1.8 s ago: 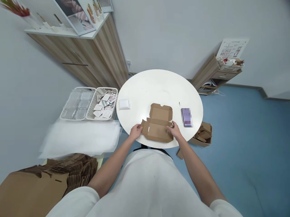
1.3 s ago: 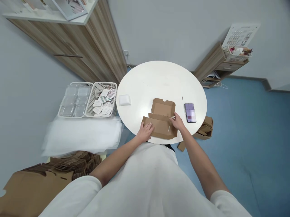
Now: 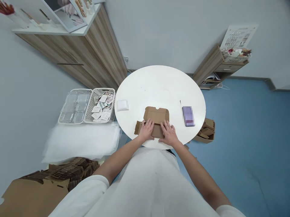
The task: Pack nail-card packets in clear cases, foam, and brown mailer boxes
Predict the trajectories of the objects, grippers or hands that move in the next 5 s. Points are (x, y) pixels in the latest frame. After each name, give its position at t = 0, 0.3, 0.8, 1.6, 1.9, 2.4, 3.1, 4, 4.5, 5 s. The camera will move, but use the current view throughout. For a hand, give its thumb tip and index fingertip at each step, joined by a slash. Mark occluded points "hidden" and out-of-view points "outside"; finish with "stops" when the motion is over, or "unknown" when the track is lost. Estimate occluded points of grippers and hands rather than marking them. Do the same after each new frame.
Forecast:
brown cardboard mailer box: (156, 124) (154, 126) (153, 127) (152, 127) (152, 127) (151, 128) (151, 128) (155, 127) (158, 126) (161, 122)
left hand: (154, 139)/(155, 122) (145, 140)/(141, 124) (139, 135)/(137, 128) (144, 135)/(141, 129) (143, 132)/(142, 128) (141, 133)/(142, 129) (144, 143)/(144, 124) (148, 142)/(147, 124) (154, 141)/(151, 123) (156, 137)/(149, 121)
right hand: (160, 138)/(162, 123) (160, 139)/(160, 124) (158, 141)/(158, 125) (157, 142)/(157, 125) (157, 143)/(157, 126) (156, 145)/(156, 127) (155, 144)/(155, 126) (170, 131)/(167, 132) (167, 132)/(170, 131) (171, 130)/(173, 129)

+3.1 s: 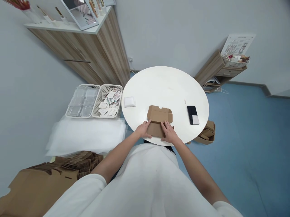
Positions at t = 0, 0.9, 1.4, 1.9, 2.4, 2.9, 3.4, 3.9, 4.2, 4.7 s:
brown cardboard mailer box: (157, 124) (161, 124) (163, 123) (167, 119) (168, 116) stops
white foam-wrapped case: (130, 102) (130, 102) (130, 102) (130, 102) (130, 102) (130, 102) (130, 102) (132, 105) (146, 111) (168, 121)
left hand: (151, 139)/(151, 120) (154, 137)/(154, 120) (160, 137)/(157, 119) (163, 133)/(156, 118) (162, 130)/(158, 120) (155, 125)/(150, 118) (131, 110)/(124, 105) (130, 109)/(128, 106) (142, 113)/(141, 113) (165, 126)/(164, 122)
right hand: (161, 140)/(161, 123) (176, 127)/(172, 128) (173, 129)/(175, 128) (176, 128)/(178, 126) (176, 123)/(178, 122) (179, 120)/(178, 119) (137, 106)/(139, 105) (134, 105)/(137, 104) (150, 113)/(152, 112) (173, 124)/(171, 122)

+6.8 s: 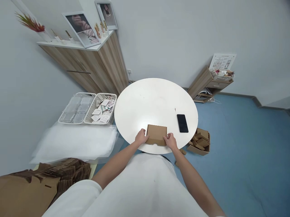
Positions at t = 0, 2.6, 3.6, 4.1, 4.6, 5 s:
brown cardboard mailer box: (156, 134) (156, 134) (162, 139) (179, 150) (215, 151) (211, 147)
left hand: (148, 135)/(145, 132) (146, 131)/(147, 129) (153, 139)/(151, 133) (185, 145)/(179, 137) (229, 150)/(221, 139) (202, 148)/(197, 143)
right hand: (165, 137)/(167, 135) (166, 133)/(166, 130) (166, 141)/(170, 136) (197, 149)/(197, 147) (242, 159)/(248, 159) (218, 149)/(221, 147)

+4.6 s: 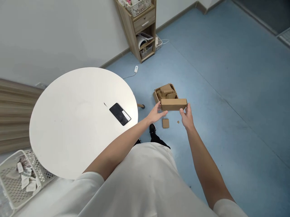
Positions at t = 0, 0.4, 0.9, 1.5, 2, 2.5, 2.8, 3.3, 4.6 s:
left hand: (166, 113)/(160, 102) (144, 131)/(142, 124) (121, 149)/(121, 147) (111, 161)/(112, 157) (79, 202)/(81, 194) (68, 212)/(71, 201) (49, 216)/(51, 207) (22, 212)/(22, 205) (38, 188)/(39, 183)
right hand: (181, 110)/(189, 102) (161, 116)/(166, 108) (123, 125)/(121, 117) (117, 132)/(117, 125) (86, 175)/(87, 167) (73, 184)/(74, 179) (66, 188)/(67, 184) (37, 196)/(37, 192) (40, 182)/(38, 181)

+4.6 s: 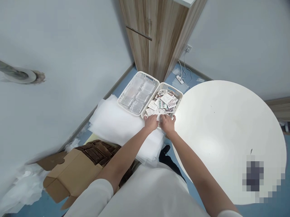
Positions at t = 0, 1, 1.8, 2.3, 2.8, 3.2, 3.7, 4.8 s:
pink-purple nail card packet: (159, 118) (208, 165) (227, 185) (219, 178) (216, 175) (218, 167) (221, 172) (207, 155)
left hand: (157, 121)/(157, 117) (210, 162)/(206, 154) (228, 182)/(224, 176) (217, 172)/(216, 170) (216, 171)/(211, 169) (213, 166)/(209, 163) (215, 173)/(215, 156) (201, 160)/(204, 148)
right hand: (163, 122)/(161, 117) (220, 170)/(215, 165) (237, 194)/(233, 181) (231, 182)/(224, 171) (233, 179)/(223, 168) (221, 181)/(226, 165) (226, 183)/(228, 166) (208, 165)/(215, 152)

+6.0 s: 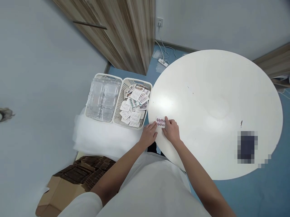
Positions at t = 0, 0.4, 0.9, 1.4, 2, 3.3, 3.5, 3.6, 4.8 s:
left hand: (157, 133)/(159, 124) (157, 135)/(158, 126) (159, 134)/(158, 125) (159, 130)/(157, 120) (157, 131)/(157, 121) (135, 177)/(134, 164) (123, 185)/(120, 172) (116, 189)/(113, 176) (84, 108)/(82, 103)
right hand: (164, 128)/(165, 117) (166, 132)/(169, 121) (162, 134)/(163, 126) (161, 129)/(161, 121) (161, 131)/(162, 121) (164, 171)/(158, 162) (149, 170)/(144, 157) (140, 169)/(136, 157) (90, 111)/(95, 103)

